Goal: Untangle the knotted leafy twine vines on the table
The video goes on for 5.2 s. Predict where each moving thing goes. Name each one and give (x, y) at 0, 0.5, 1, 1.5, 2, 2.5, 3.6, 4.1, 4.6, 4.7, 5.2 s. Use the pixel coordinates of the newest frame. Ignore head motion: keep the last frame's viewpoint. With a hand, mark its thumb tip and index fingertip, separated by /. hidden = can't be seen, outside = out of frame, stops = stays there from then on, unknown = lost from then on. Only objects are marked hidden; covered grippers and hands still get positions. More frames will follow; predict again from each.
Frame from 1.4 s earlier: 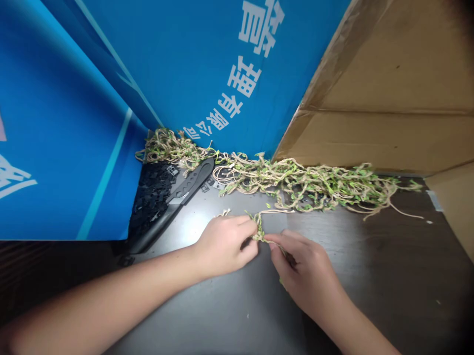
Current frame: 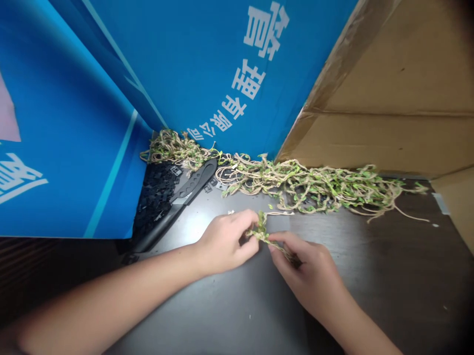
knotted leafy twine strand: (262, 234) (265, 234) (267, 240) (266, 238) (263, 237) (264, 240) (263, 231) (330, 251) (309, 240) (304, 239) (295, 234)
left hand: (252, 238)/(256, 230) (256, 237)/(263, 235) (255, 240)/(262, 241) (256, 239)/(263, 239) (255, 241)/(260, 239) (252, 241)/(260, 242) (247, 224)/(249, 221) (246, 225)/(247, 222) (254, 236)/(252, 235) (253, 236)/(251, 236) (251, 240)/(252, 235)
right hand: (275, 248)/(267, 244) (280, 243)/(269, 238) (285, 244)/(272, 242) (270, 244)/(269, 241) (273, 244)/(267, 242) (273, 241)/(273, 241) (280, 257)/(281, 262) unknown

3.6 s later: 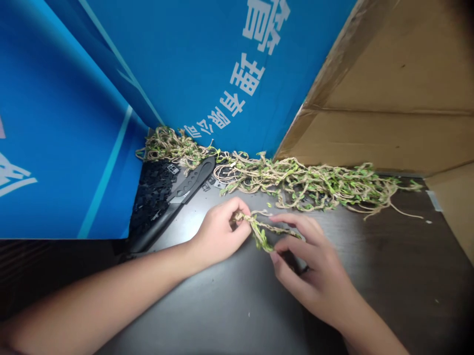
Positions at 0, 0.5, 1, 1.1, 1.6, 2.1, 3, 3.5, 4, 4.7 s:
knotted leafy twine strand: (261, 230) (328, 248) (307, 238) (302, 237) (293, 232) (296, 237) (294, 242) (297, 237) stops
left hand: (245, 223)/(248, 220) (245, 224)/(245, 221) (253, 235)/(250, 234) (252, 235)/(249, 235) (250, 239)/(251, 234) (247, 234)/(253, 233) (256, 242)/(253, 242) (254, 233)/(249, 234) (240, 211)/(234, 224) (229, 202)/(221, 197)

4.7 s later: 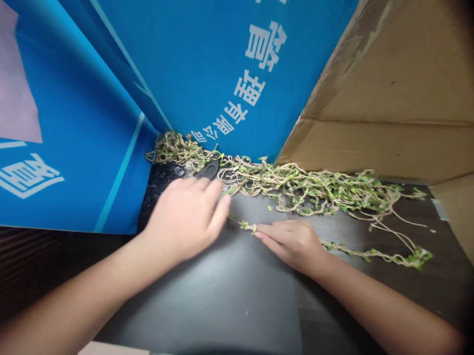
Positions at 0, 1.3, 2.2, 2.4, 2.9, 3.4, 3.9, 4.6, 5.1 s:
left hand: (230, 203)/(223, 199) (258, 237)/(257, 241) (259, 236)/(257, 245) (258, 233)/(260, 240) (257, 226)/(263, 229) (258, 229)/(259, 237) (255, 236)/(253, 244) (258, 246)/(256, 245) (256, 239)/(259, 235)
right hand: (261, 235)/(258, 231) (265, 238)/(266, 240) (266, 230)/(260, 226) (266, 230)/(256, 221) (259, 238)/(261, 239) (261, 238)/(265, 241) stops

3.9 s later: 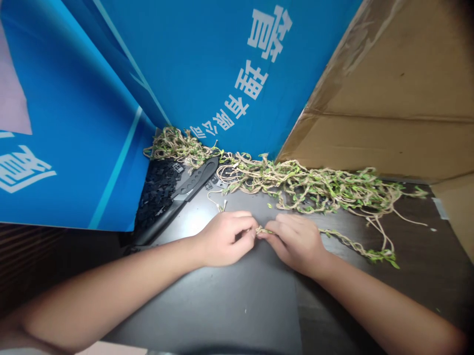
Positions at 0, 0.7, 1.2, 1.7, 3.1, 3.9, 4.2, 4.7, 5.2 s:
left hand: (254, 233)/(252, 242) (257, 244)/(256, 243) (256, 237)/(259, 233) (254, 233)/(257, 233) (255, 225)/(255, 225) (259, 230)/(257, 230) (260, 237)/(258, 236) (262, 229)/(259, 228) (254, 229)/(258, 226)
right hand: (262, 232)/(267, 234) (262, 235)/(265, 237) (261, 234)/(264, 235) (263, 237)/(261, 238) (261, 233)/(260, 227) (265, 225)/(259, 224) (264, 227)/(258, 230) (266, 229)/(267, 226) (264, 230)/(266, 228)

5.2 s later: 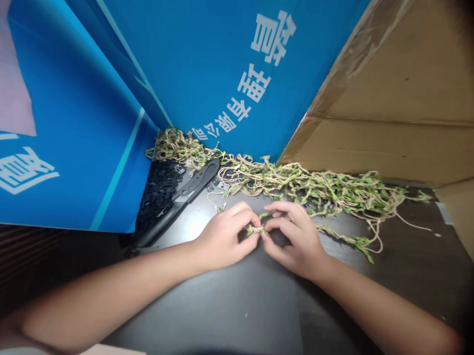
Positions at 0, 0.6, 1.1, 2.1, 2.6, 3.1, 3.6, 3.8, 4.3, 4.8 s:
knotted leafy twine strand: (295, 227) (289, 226) (284, 227) (265, 225) (263, 226) (262, 227) (259, 223) (258, 221) (260, 227) (261, 227)
left hand: (255, 232)/(259, 229) (254, 233)/(254, 232) (250, 232)/(252, 232) (250, 231)/(251, 231) (250, 230)/(251, 230) (249, 228)/(251, 229) (247, 223)/(248, 225) (247, 218)/(245, 223) (249, 229)/(251, 230) (247, 226)/(249, 229)
right hand: (266, 233)/(267, 231) (263, 236)/(265, 231) (267, 239)/(269, 242) (262, 234)/(263, 233) (263, 238)/(265, 237) (263, 239)/(266, 242) (259, 240)/(261, 238) (262, 241)/(261, 233) (264, 235)/(263, 237) (261, 244)/(263, 237)

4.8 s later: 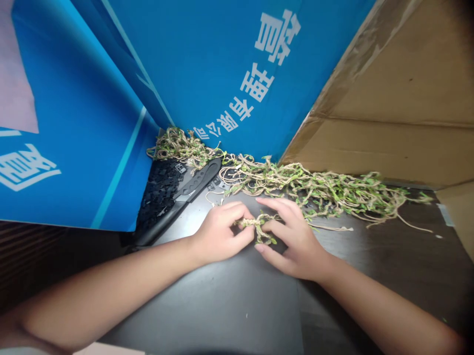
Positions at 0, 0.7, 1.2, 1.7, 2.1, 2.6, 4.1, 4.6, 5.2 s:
knotted leafy twine strand: (262, 227) (258, 226) (260, 226) (260, 223) (254, 223) (258, 223) (255, 219) (255, 222) (260, 227)
left hand: (249, 225)/(250, 228) (246, 221)/(245, 224) (250, 229)/(248, 232) (249, 227)/(248, 231) (242, 217)/(242, 222) (248, 224)/(244, 229) (246, 225)/(243, 228) (249, 229)/(248, 229) (251, 231)/(253, 230)
right hand: (262, 244)/(265, 237) (268, 247)/(266, 246) (260, 245)/(265, 231) (266, 234)/(262, 233) (269, 245)/(259, 241) (260, 243)/(261, 230) (269, 229)/(260, 226) (263, 229)/(259, 227) (266, 228)/(265, 230)

